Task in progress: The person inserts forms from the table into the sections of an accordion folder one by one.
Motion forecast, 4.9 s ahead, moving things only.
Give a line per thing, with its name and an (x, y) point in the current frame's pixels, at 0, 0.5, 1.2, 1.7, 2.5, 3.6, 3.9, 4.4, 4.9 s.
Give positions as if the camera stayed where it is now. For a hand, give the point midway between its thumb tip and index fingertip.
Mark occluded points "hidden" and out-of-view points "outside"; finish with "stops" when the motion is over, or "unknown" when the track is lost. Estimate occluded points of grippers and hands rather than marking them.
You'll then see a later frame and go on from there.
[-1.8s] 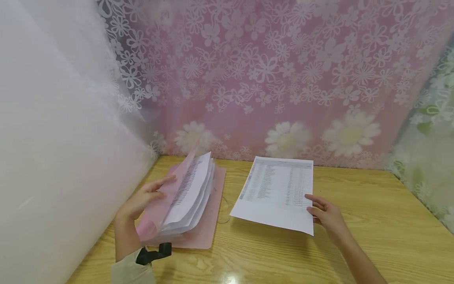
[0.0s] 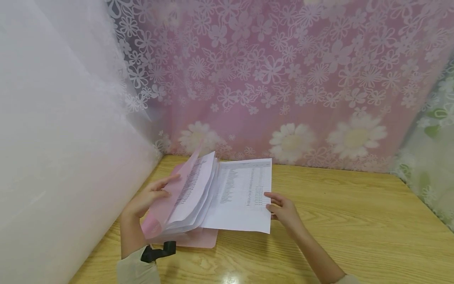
white printed paper form: (239, 195) (233, 194) (233, 197) (230, 198) (223, 196) (217, 199) (216, 199) (214, 200) (212, 201)
right hand: (270, 198) (264, 197) (264, 199) (262, 198) (250, 195) (229, 197) (228, 196) (223, 197) (221, 197)

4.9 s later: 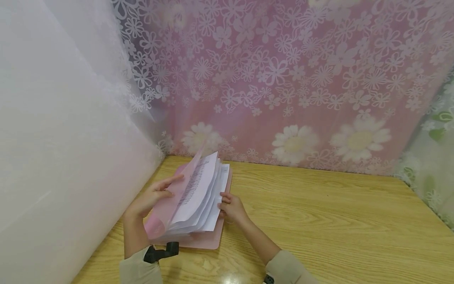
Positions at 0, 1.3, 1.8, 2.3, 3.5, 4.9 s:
pink accordion folder: (189, 202) (192, 203) (192, 203) (194, 200) (202, 197) (207, 195)
left hand: (184, 185) (188, 185) (188, 185) (192, 184) (222, 192) (238, 206)
right hand: (224, 198) (221, 199) (230, 202) (233, 211) (240, 208) (242, 206)

